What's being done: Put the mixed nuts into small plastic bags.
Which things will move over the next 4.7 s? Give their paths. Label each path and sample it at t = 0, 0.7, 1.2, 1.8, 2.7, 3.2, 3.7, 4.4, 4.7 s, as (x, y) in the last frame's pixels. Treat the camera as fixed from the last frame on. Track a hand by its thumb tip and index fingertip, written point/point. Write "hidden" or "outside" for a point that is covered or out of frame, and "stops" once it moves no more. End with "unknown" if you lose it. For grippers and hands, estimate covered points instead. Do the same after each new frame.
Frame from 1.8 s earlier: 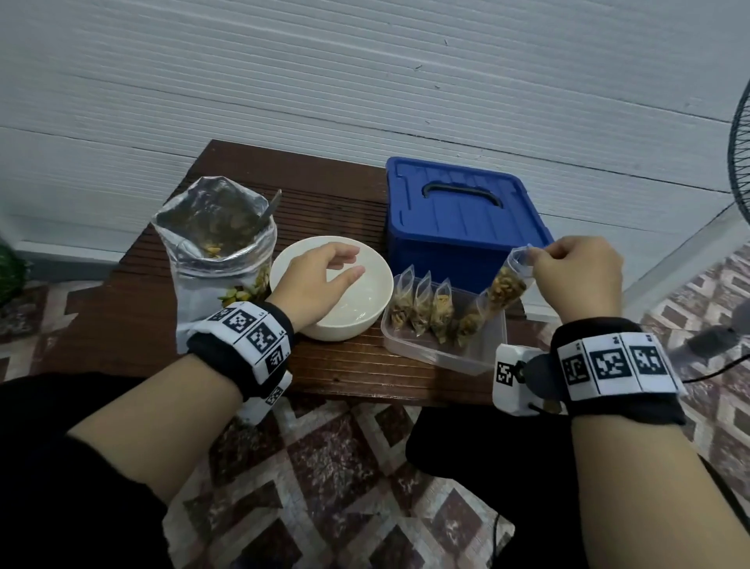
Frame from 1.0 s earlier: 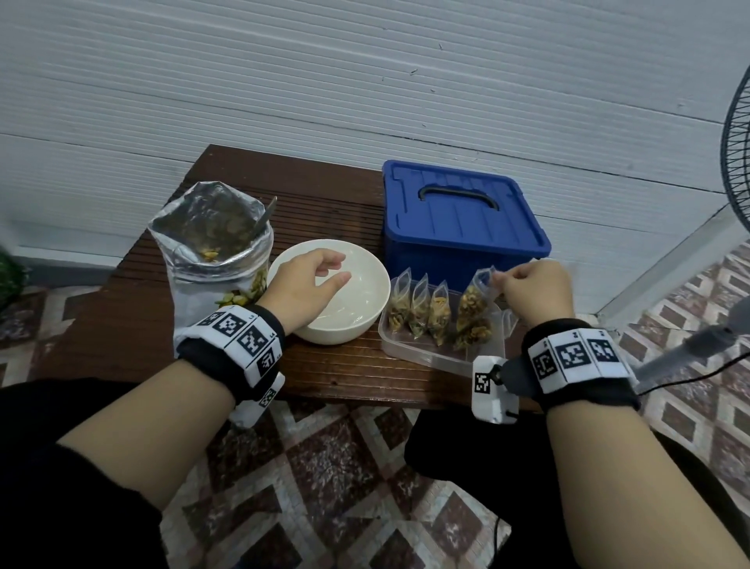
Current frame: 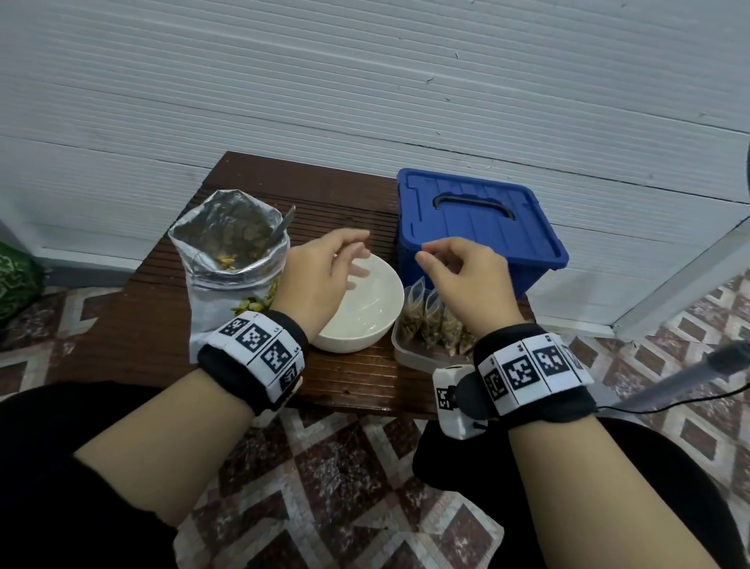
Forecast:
small clear plastic bag: hidden (381, 271) (379, 269) (378, 249) (135, 151) (185, 198) (160, 182) (194, 208) (207, 209)
metal spoon: (282, 225) (282, 225) (282, 225) (282, 225) (272, 224) (266, 224) (280, 228) (296, 186) (290, 182)
left hand: (353, 244)/(367, 231) (408, 301)/(388, 219) (404, 295)/(392, 249) (401, 272)/(390, 231) (186, 154)/(147, 126) (227, 210)/(204, 183) (208, 199)/(177, 160) (230, 229)/(220, 194) (252, 235)/(238, 197)
right hand: (418, 253)/(418, 250) (401, 276)/(407, 260) (406, 241)/(401, 260) (418, 229)/(408, 247) (274, 207)/(270, 219) (268, 207)/(263, 226) (324, 175)/(298, 198) (361, 122)/(328, 144) (343, 119)/(312, 142)

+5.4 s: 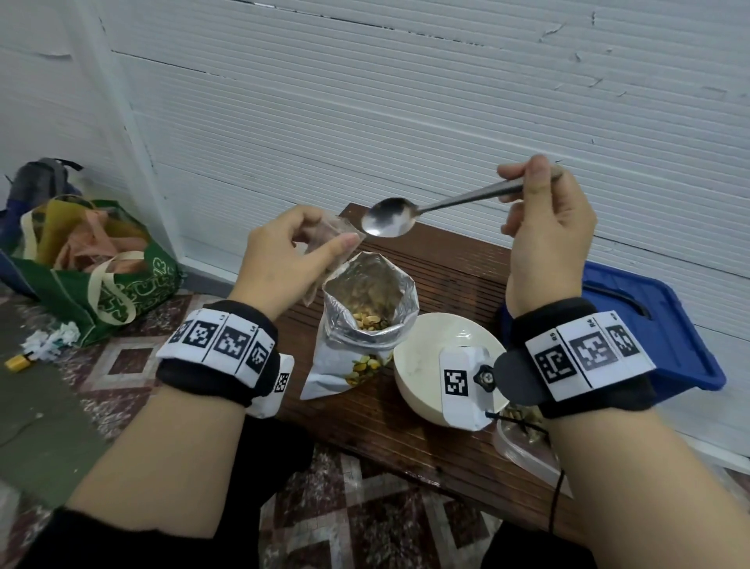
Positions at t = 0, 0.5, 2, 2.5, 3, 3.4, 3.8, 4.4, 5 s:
small clear plastic bag: (327, 244) (344, 272) (354, 269) (343, 250) (337, 252) (335, 255) (335, 257) (328, 256) (357, 273)
metal spoon: (451, 202) hidden (424, 253) (420, 218) (397, 280) (395, 283) (410, 295) (438, 268) (428, 251)
left hand: (357, 243)/(341, 231) (370, 298)/(363, 267) (381, 299)/(372, 254) (374, 265)/(356, 246) (364, 268)/(357, 254) (366, 271)/(359, 256) (366, 272)/(360, 255) (361, 278)/(351, 254) (392, 304)/(381, 253)
right hand: (538, 166)/(504, 179) (382, 287)/(377, 297) (495, 203)/(463, 221) (478, 174)/(448, 193) (405, 250)/(389, 263) (407, 268)/(394, 290) (444, 255)/(419, 277) (515, 221)/(481, 239) (491, 201)/(461, 223)

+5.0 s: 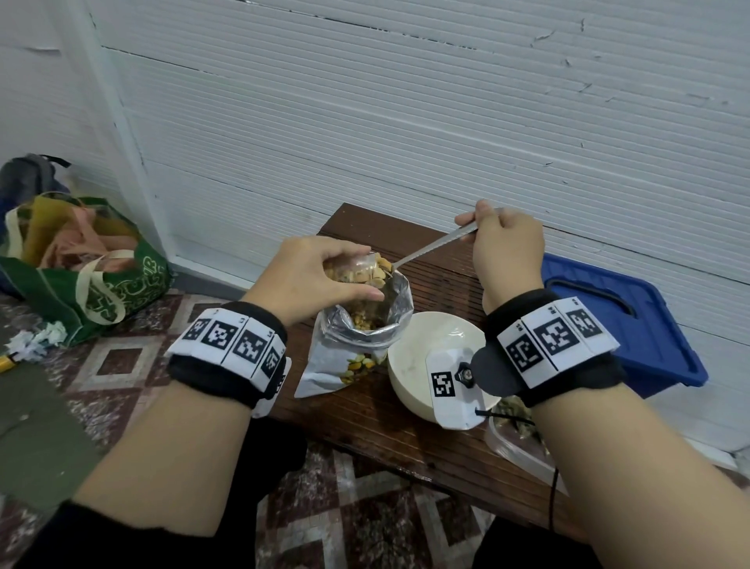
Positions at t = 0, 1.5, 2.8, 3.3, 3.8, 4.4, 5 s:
small clear plastic bag: (353, 271) (349, 236) (598, 390) (558, 424) (532, 431) stops
metal spoon: (423, 250) hidden (410, 305) stops
left hand: (387, 301)/(376, 252) (372, 239)/(355, 207) (603, 395)/(580, 325) (491, 342)/(488, 341) (468, 347)/(469, 356) (464, 397)/(454, 374) (477, 348)/(484, 348)
right hand: (484, 201)/(455, 222) (406, 260)/(405, 278) (590, 334)/(585, 352) (561, 383)/(558, 405) (534, 401)/(531, 416) (527, 380)/(526, 389) (543, 353)/(529, 363)

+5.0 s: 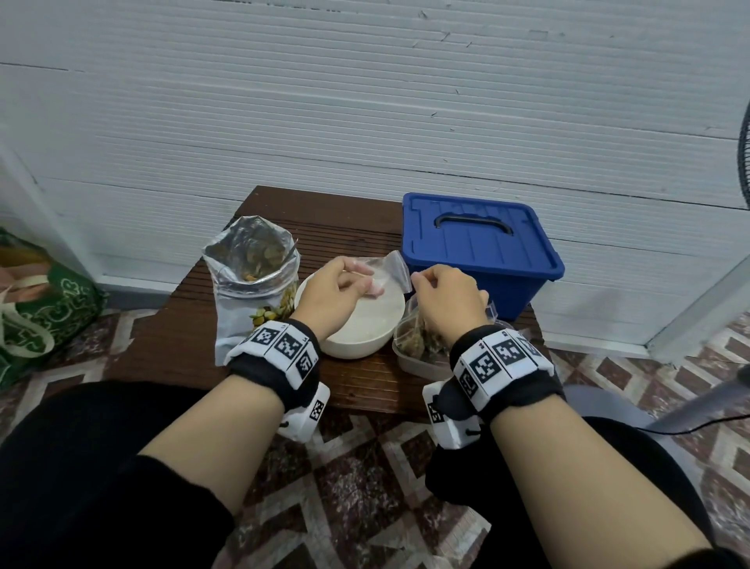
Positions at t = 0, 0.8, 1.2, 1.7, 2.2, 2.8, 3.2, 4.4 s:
small clear plastic bag: (384, 272) (385, 271) (394, 277) (382, 272) (355, 248) (282, 218) (241, 210) (230, 236)
left hand: (366, 281)/(368, 278) (387, 293)/(360, 244) (410, 312)/(409, 244) (412, 293)/(398, 259) (381, 268)/(367, 238) (297, 217)/(280, 195) (260, 208)/(256, 183) (257, 255)/(241, 224)
right hand: (418, 272)/(412, 284) (411, 272)/(406, 276) (398, 276)/(400, 286) (408, 269)/(404, 277) (411, 243)/(399, 259) (277, 270)/(283, 251) (269, 264)/(270, 262) (276, 234)/(264, 246)

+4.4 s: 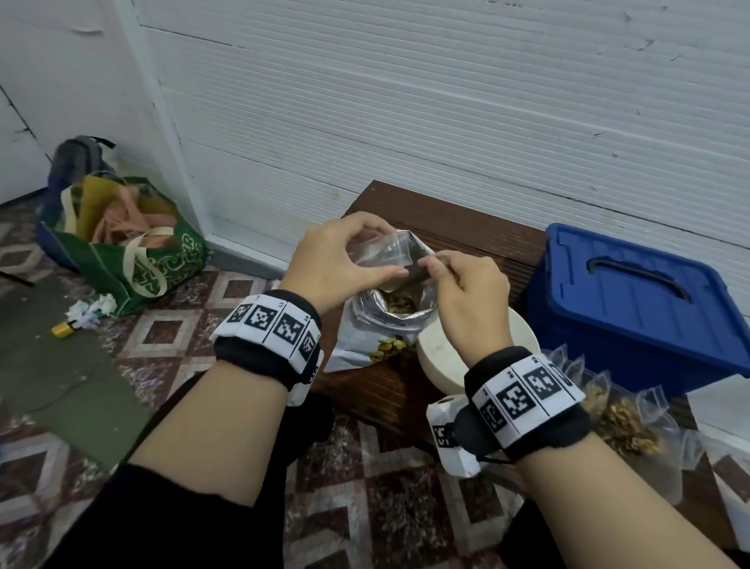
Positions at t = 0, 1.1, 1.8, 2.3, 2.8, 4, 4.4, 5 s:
small clear plastic bag: (382, 251) (366, 239) (373, 249) (389, 247) (372, 224) (370, 227) (364, 227) (381, 252)
metal spoon: hidden (461, 268) (471, 231) (453, 218) (500, 202) (444, 270) (477, 244) (469, 231)
left hand: (406, 277)/(395, 240) (397, 265)/(385, 226) (399, 278)/(393, 239) (427, 274)/(407, 247) (402, 247)/(390, 233) (391, 244)/(386, 234) (390, 247)/(384, 231) (410, 273)/(402, 242)
right hand: (431, 259)/(412, 267) (527, 245)/(498, 246) (545, 199)/(515, 201) (503, 187)/(479, 196) (582, 165)/(557, 171) (501, 236)/(473, 244) (559, 204)/(528, 209) (539, 190)/(509, 196)

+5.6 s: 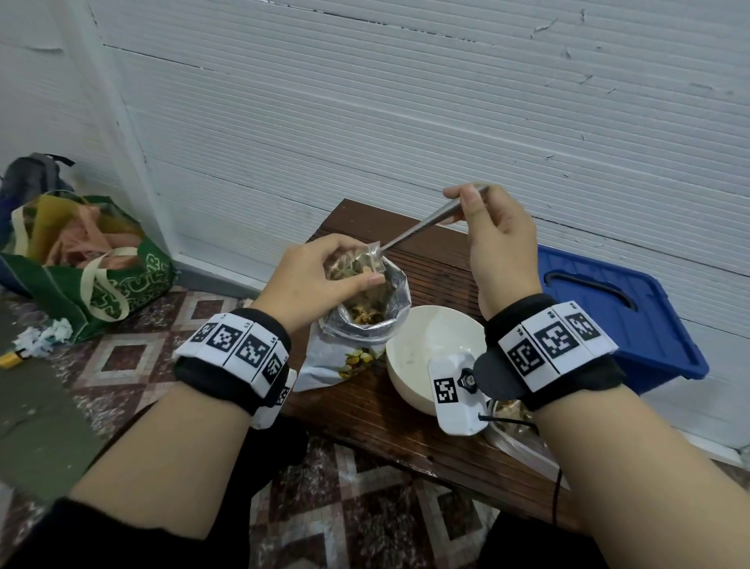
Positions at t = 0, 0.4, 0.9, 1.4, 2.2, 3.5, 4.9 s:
small clear plastic bag: (355, 263) (336, 247) (340, 246) (339, 249) (332, 250) (346, 265) (343, 256)
metal spoon: (417, 228) (452, 206) (424, 249) (400, 287) (438, 259) (418, 243) (414, 219)
left hand: (382, 284)/(370, 256) (365, 254)/(348, 246) (360, 258)/(353, 249) (362, 260)/(353, 251) (355, 263)/(350, 251) (374, 290)/(363, 253) (372, 272)/(358, 245)
right hand: (469, 191)/(445, 197) (528, 170)/(502, 172) (391, 264)/(378, 268) (415, 260)/(398, 275) (509, 218)/(482, 227) (465, 215)/(440, 225) (468, 169)/(443, 176)

